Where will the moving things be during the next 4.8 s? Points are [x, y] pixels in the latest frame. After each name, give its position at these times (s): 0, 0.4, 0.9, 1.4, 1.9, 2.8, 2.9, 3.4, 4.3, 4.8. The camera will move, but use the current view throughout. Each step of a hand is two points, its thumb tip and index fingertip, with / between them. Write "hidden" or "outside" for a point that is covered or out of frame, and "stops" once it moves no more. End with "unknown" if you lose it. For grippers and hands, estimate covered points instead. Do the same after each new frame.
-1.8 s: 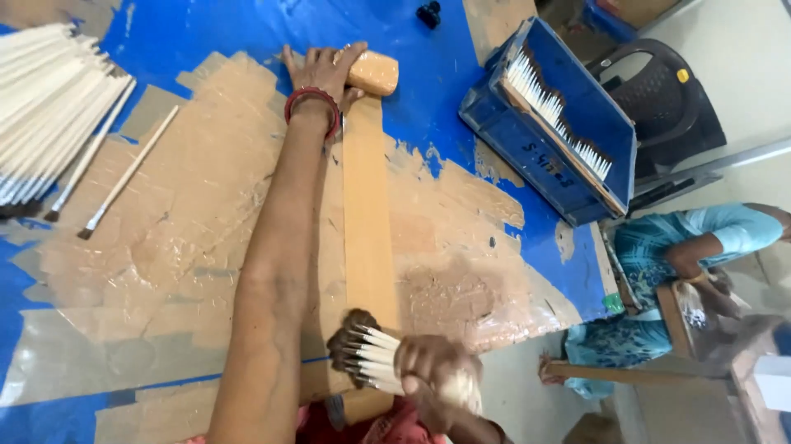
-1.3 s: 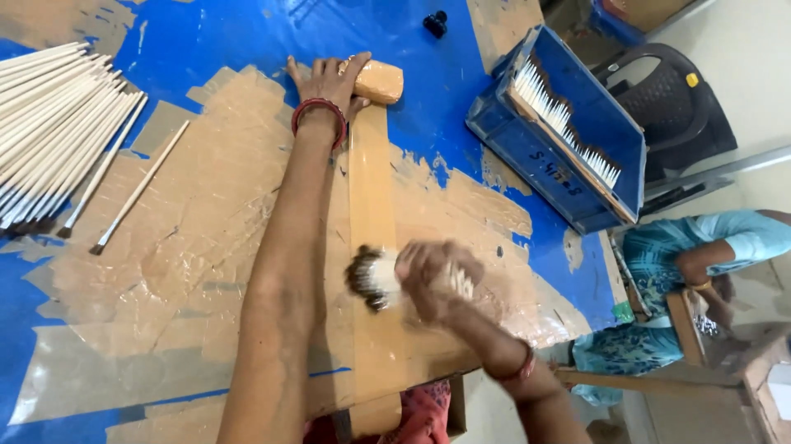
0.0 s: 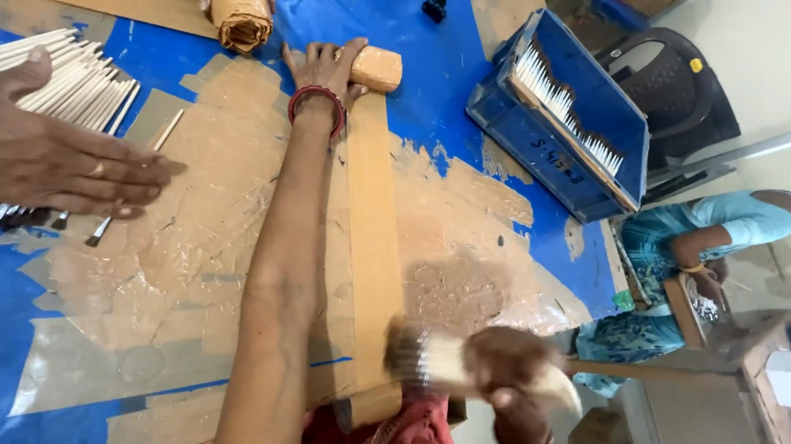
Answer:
bundle of wooden paintbrushes: [472, 368] [451, 278] [396, 140] [403, 131] [437, 339] [402, 248] [411, 191] [388, 83] [486, 407] [408, 251]
right hand: [452, 383]/[470, 377] [420, 285]/[434, 298] [384, 106]/[402, 105] [386, 104]/[400, 105] [439, 364]/[428, 366] [390, 231]/[398, 235] [390, 179]/[403, 188] [390, 49]/[402, 49] [457, 419]/[476, 415] [412, 238]/[425, 239]

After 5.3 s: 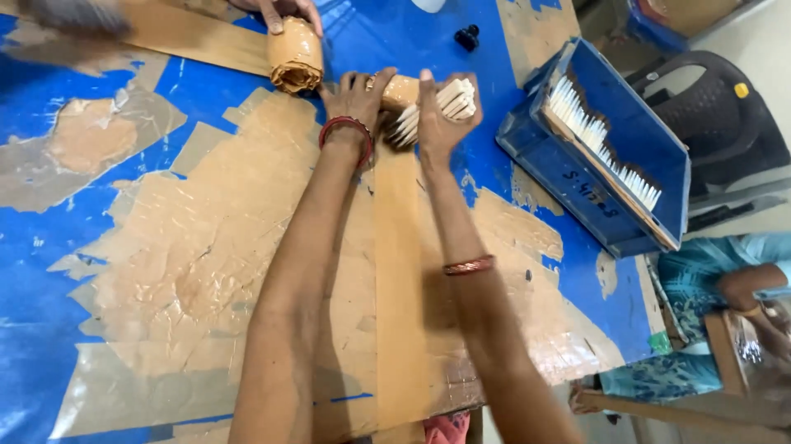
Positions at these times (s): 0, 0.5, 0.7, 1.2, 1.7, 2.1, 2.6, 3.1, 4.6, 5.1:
bundle of wooden paintbrushes: [429, 113] [421, 170] [451, 264] [455, 410] [440, 222] [429, 121] [444, 238] [518, 437] [431, 201] outside
left hand: [384, 113]/[390, 67] [392, 115]/[390, 67] [390, 117]/[389, 68] [394, 121]/[394, 72] [395, 119]/[393, 70] [391, 116]/[394, 67] [398, 126]/[400, 78] [394, 122]/[392, 74] [395, 118]/[395, 71] [392, 125]/[393, 77]
right hand: [425, 85]/[440, 85] [420, 145]/[434, 155] [451, 252]/[464, 251] [472, 427]/[483, 431] [437, 197]/[455, 198] [426, 78]/[459, 90] [442, 238]/[464, 239] outside [414, 186]/[439, 193] outside

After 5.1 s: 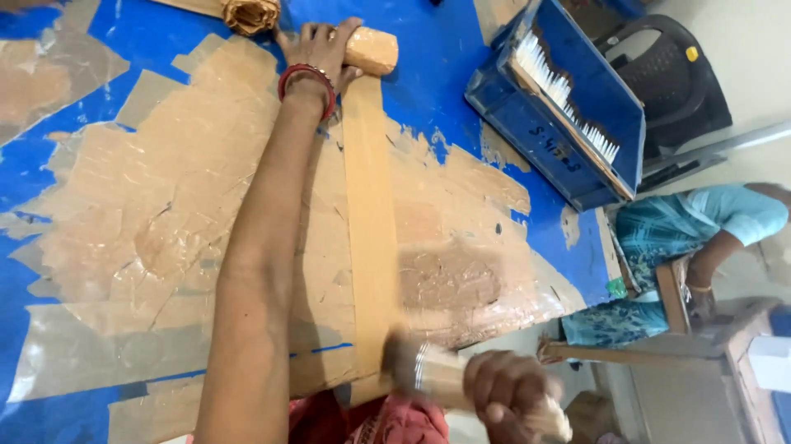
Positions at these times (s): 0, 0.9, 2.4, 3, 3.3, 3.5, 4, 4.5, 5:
bundle of wooden paintbrushes: [470, 382] [376, 101] [394, 237] [439, 215] [338, 238] [411, 278] [345, 110] [518, 365] [453, 136]
right hand: [469, 407]/[496, 411] [360, 56]/[379, 68] [376, 233]/[383, 221] [425, 195]/[431, 180] [308, 258]/[306, 249] [385, 308]/[389, 301] [335, 86]/[343, 63] [497, 401]/[495, 367] [429, 114]/[446, 118]

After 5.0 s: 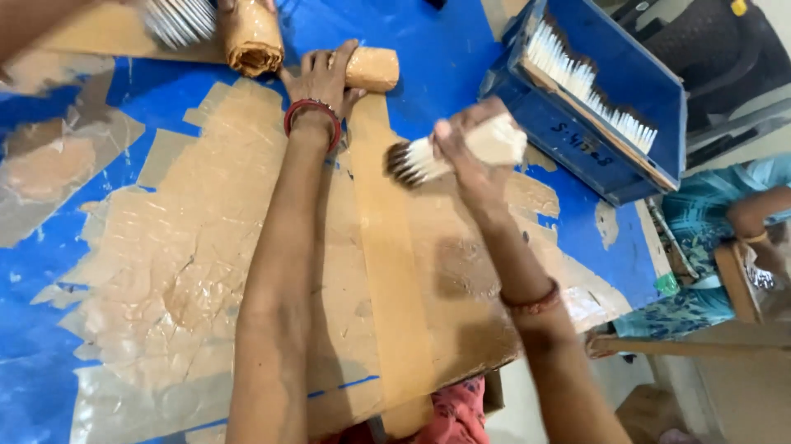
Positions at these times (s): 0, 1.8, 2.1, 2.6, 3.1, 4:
bundle of wooden paintbrushes: [452, 150] [496, 431] [476, 325] [501, 277] [495, 244] [497, 250]
left hand: [363, 90]/[353, 36] [356, 90]/[333, 72] [354, 97]/[341, 44] stops
right hand: [424, 131]/[442, 133] outside [476, 345]/[478, 340] [477, 279]/[481, 278] [453, 259]/[481, 204] [526, 88]/[581, 69]

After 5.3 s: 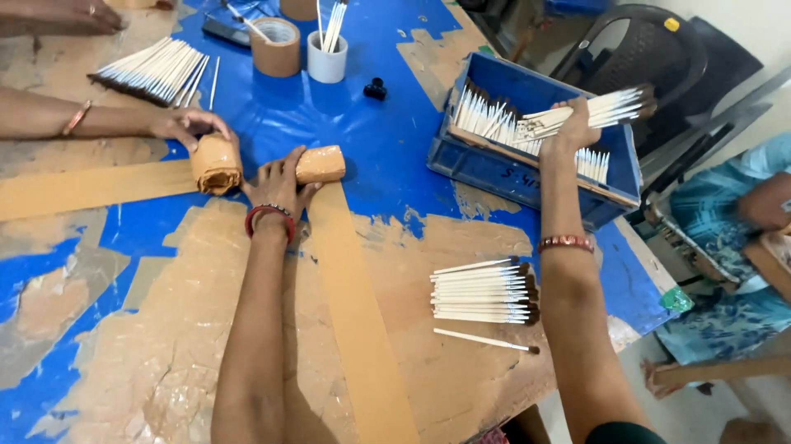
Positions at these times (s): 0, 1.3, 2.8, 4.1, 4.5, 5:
bundle of wooden paintbrushes: [586, 113] [346, 173] [329, 192] [385, 351] [334, 247] [338, 169]
right hand: [573, 98]/[582, 98] [367, 160]/[338, 140] [309, 153]/[323, 154] [388, 335]/[402, 331] [309, 221]/[324, 215] [314, 156]/[328, 144]

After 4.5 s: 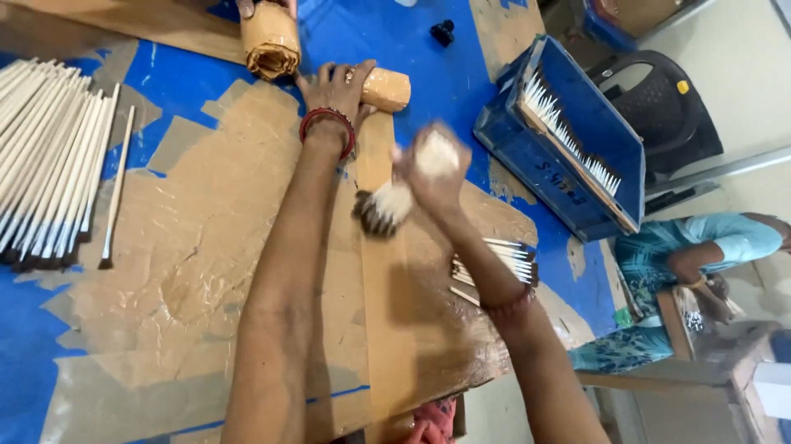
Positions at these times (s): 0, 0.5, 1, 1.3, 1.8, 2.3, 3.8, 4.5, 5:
bundle of wooden paintbrushes: [408, 185] [427, 108] [449, 415] [456, 411] [432, 267] [409, 116] [427, 256] [400, 114] [442, 373]
right hand: [394, 148]/[412, 149] [410, 85]/[430, 79] [502, 398]/[477, 403] [462, 411]/[475, 426] [427, 247]/[442, 247] [409, 81]/[419, 95] [421, 229]/[439, 224] [397, 98]/[411, 90] [501, 370]/[495, 376]

